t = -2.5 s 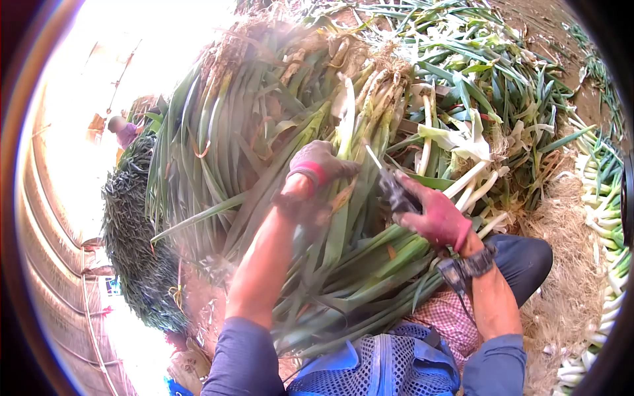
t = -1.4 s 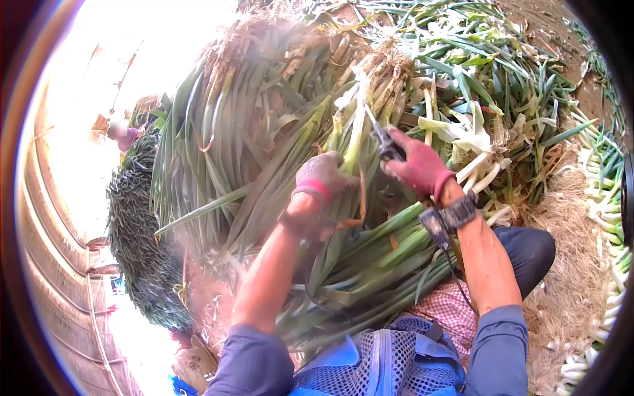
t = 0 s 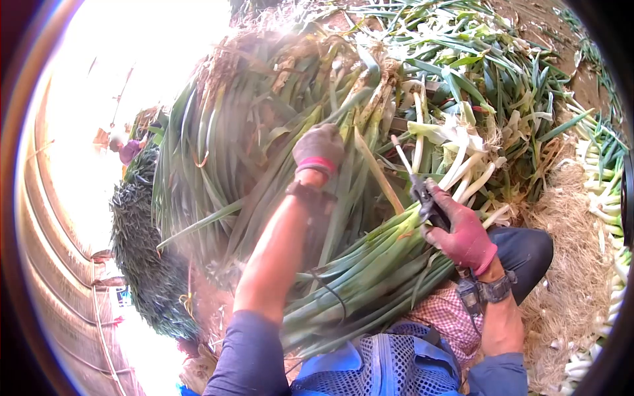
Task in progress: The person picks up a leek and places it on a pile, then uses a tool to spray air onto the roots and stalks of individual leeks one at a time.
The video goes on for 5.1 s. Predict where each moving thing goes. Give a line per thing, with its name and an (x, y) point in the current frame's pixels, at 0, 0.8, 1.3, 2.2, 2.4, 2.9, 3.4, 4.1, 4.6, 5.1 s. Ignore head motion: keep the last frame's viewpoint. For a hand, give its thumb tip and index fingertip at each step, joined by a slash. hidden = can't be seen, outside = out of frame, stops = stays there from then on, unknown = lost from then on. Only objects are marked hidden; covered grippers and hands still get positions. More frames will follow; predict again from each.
air blow gun with metal nozzle: (424, 198) (370, 162) (370, 114) (374, 114) (375, 117) (376, 151) (415, 208) (421, 165) (475, 142) (437, 161)
leek with long white stalk: (335, 148) (337, 135) (338, 149) (342, 155) (343, 156) (342, 160) (356, 168) (409, 227) (419, 245) (420, 259)
left hand: (339, 130)/(336, 129) (344, 140)/(337, 123) (345, 155)/(333, 141) (351, 157)/(332, 154) (352, 158)/(332, 155) (347, 165)/(330, 158) (367, 176)/(352, 171) (416, 243)/(403, 235) (423, 262)/(411, 250) (369, 188)/(366, 184)
right hand: (432, 222)/(433, 178) (374, 179)/(378, 146) (370, 128)/(375, 105) (369, 125)/(380, 102) (370, 129)/(379, 108) (375, 169)/(384, 136) (422, 238)/(424, 187) (426, 188)/(426, 149) (470, 156)/(473, 123) (434, 180)/(438, 142)

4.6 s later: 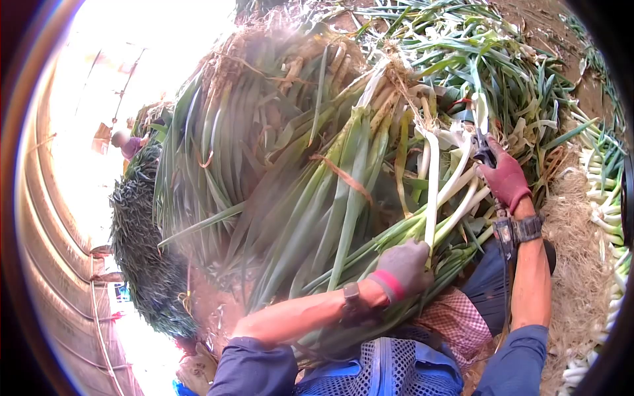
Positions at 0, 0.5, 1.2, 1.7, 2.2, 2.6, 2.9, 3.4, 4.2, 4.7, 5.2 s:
air blow gun with metal nozzle: (483, 150) (447, 170) (406, 192) (402, 209) (384, 212) (404, 149) (408, 142) (418, 215) (438, 202) (403, 201) (389, 200)
leek with long white stalk: (427, 252) (428, 267) (428, 267) (428, 267) (428, 267) (428, 267) (428, 267) (428, 267) hidden hidden hidden
leek with pale green stalk: hidden hidden (316, 159) (332, 169) (339, 182) (343, 180) (349, 181) (357, 188) (421, 250) stops
thick leek with loose skin: hidden hidden hidden hidden hidden hidden hidden hidden (345, 143) (348, 150) (355, 155)
left hand: (430, 270)/(418, 257) (379, 195)/(376, 191) (308, 147)/(301, 138) (333, 181)/(322, 171) (340, 193)/(331, 178) (341, 193)/(334, 181) (348, 195)/(343, 183) (360, 202)/(352, 190) (361, 172)/(355, 164) (358, 164)/(341, 140) (356, 161)/(338, 147)
right hand: (479, 164)/(482, 131) (444, 189)/(448, 150) (409, 218)/(412, 178) (408, 240)/(410, 192) (388, 233)/(392, 190) (401, 161)/(411, 133) (406, 153)/(417, 126) (421, 243)/(425, 198) (435, 220)/(444, 180) (405, 227)/(409, 181) (391, 221)/(395, 180)

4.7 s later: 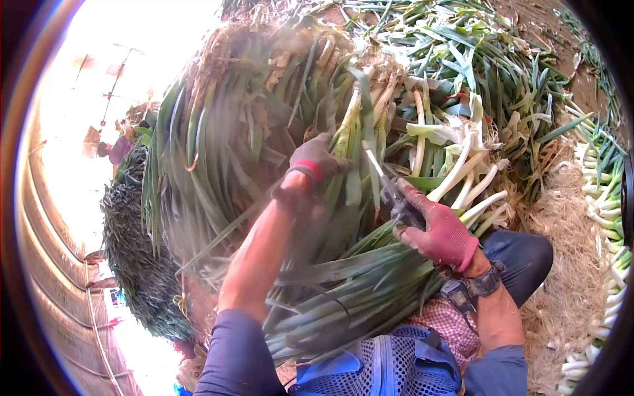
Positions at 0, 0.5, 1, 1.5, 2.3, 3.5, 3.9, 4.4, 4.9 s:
air blow gun with metal nozzle: (398, 202) (383, 201) (386, 135) (388, 140) (394, 210) (421, 216) (442, 207) (423, 205) (405, 192)
thick leek with loose skin: (339, 148) (346, 154) (345, 154) (345, 155) (329, 155) (344, 132) (420, 224) (391, 213) (391, 213)
thin small leek: hidden hidden hidden hidden hidden hidden hidden (326, 133) (301, 106)
left hand: (349, 163)/(331, 138) (347, 160)/(328, 145) (344, 158)/(326, 145) (341, 155)/(329, 150) (326, 157)/(319, 147) (351, 144)/(335, 133) (413, 233)/(395, 220) (327, 144)/(321, 138) (327, 129)/(322, 118)
right hand: (401, 230)/(404, 181) (386, 224)/(389, 179) (384, 147)/(392, 116) (387, 154)/(392, 124) (399, 236)/(400, 187) (425, 246)/(428, 192) (444, 237)/(449, 186) (424, 230)/(427, 183) (406, 218)/(409, 172)

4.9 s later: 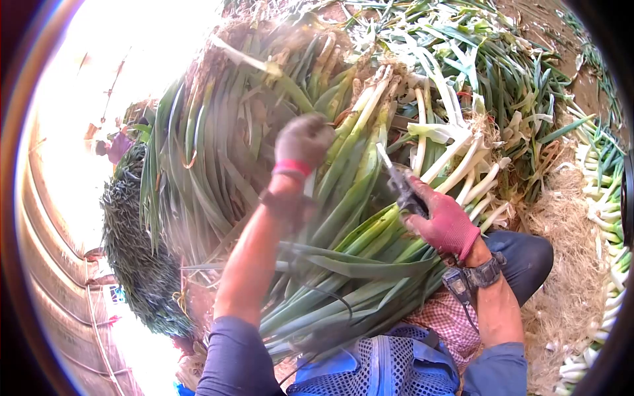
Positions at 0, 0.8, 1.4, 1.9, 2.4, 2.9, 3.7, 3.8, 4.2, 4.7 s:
air blow gun with metal nozzle: (405, 191) (380, 186) (368, 196) (381, 160) (395, 110) (401, 184) (370, 199) (375, 193) (388, 126) (419, 204)
thin small leek: (301, 103) (322, 99) stops
leek with long green leaves: (344, 131) (340, 135) (334, 141) (332, 151) (337, 149) (339, 150) (329, 158) (326, 158) (330, 161) (356, 191)
left hand: (327, 127)/(322, 115) (337, 143)/(335, 138) (327, 135)/(322, 135) (339, 167)/(336, 158) (342, 164)/(332, 153) (345, 165)/(331, 156) (331, 167)/(322, 155) (329, 167)/(320, 155) (333, 167)/(326, 157) (355, 202)/(344, 195)
right hand: (406, 217)/(409, 171) (383, 210)/(386, 170) (374, 214)/(377, 172) (382, 177)/(389, 146) (394, 121)/(403, 95) (403, 205)/(407, 167) (373, 224)/(375, 181) (375, 215)/(378, 172) (386, 144)/(395, 113) (416, 230)/(422, 184)

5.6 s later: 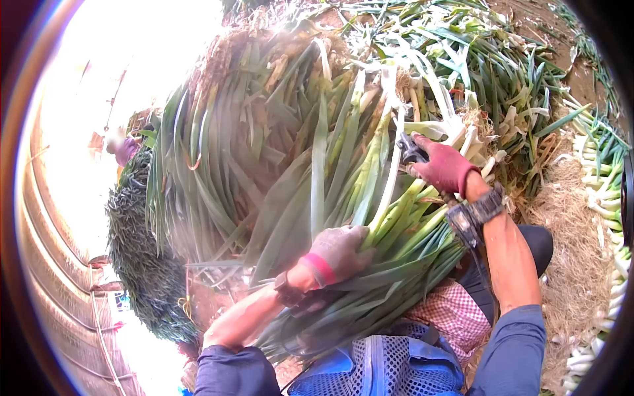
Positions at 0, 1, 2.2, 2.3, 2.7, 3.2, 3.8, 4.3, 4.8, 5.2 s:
air blow gun with metal nozzle: (410, 149) (423, 182) (416, 133) (418, 120) (425, 135) (432, 190) (430, 203) (408, 200) (394, 181) (404, 123)
leek with long green leaves: (367, 238) (380, 189) (398, 186) (398, 186) (398, 186) (398, 186) hidden hidden hidden hidden
leek with brownish roots: hidden (374, 163) (381, 161) (383, 160) (390, 164) (388, 163) (406, 195) (397, 185) stops
left hand: (372, 248)/(360, 238) (381, 189)/(373, 191) (387, 172)/(373, 164) (390, 173)/(376, 165) (390, 172)/(381, 172) (394, 170)/(378, 166) (411, 210)/(397, 194) (393, 193)/(395, 193) (384, 191)/(386, 186) (377, 165)/(376, 162)
right hand: (415, 166)/(416, 133) (426, 206)/(426, 167) (414, 145)/(424, 120) (415, 132)/(425, 110) (422, 147)/(431, 123) (432, 209)/(438, 172) (435, 221)/(439, 175) (412, 217)/(412, 175) (400, 192)/(402, 158) (403, 137)/(412, 112)

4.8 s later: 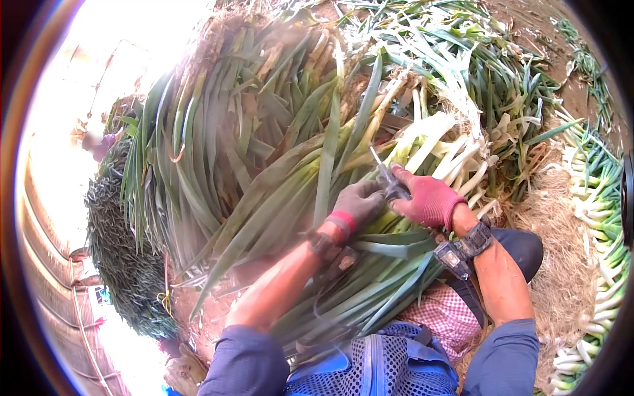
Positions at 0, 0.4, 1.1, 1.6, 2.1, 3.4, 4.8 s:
air blow gun with metal nozzle: (391, 183) (404, 124) (408, 111) (411, 119) (424, 179) (381, 130) (398, 217)
slender leek: (359, 152) (359, 152) (364, 151) (370, 161) (387, 194) (385, 175) (385, 175)
left hand: (380, 192)/(381, 186) (375, 165)/(372, 162) (368, 156)/(355, 152) (375, 166)/(361, 161) (387, 195)/(377, 196) (333, 155)/(327, 146) (330, 160)/(323, 154)
right hand: (398, 195)/(400, 160) (403, 138)/(412, 112) (407, 124)/(417, 101) (408, 134)/(418, 109) (420, 200)/(426, 161) (376, 140)/(389, 118) (404, 239)/(403, 190)

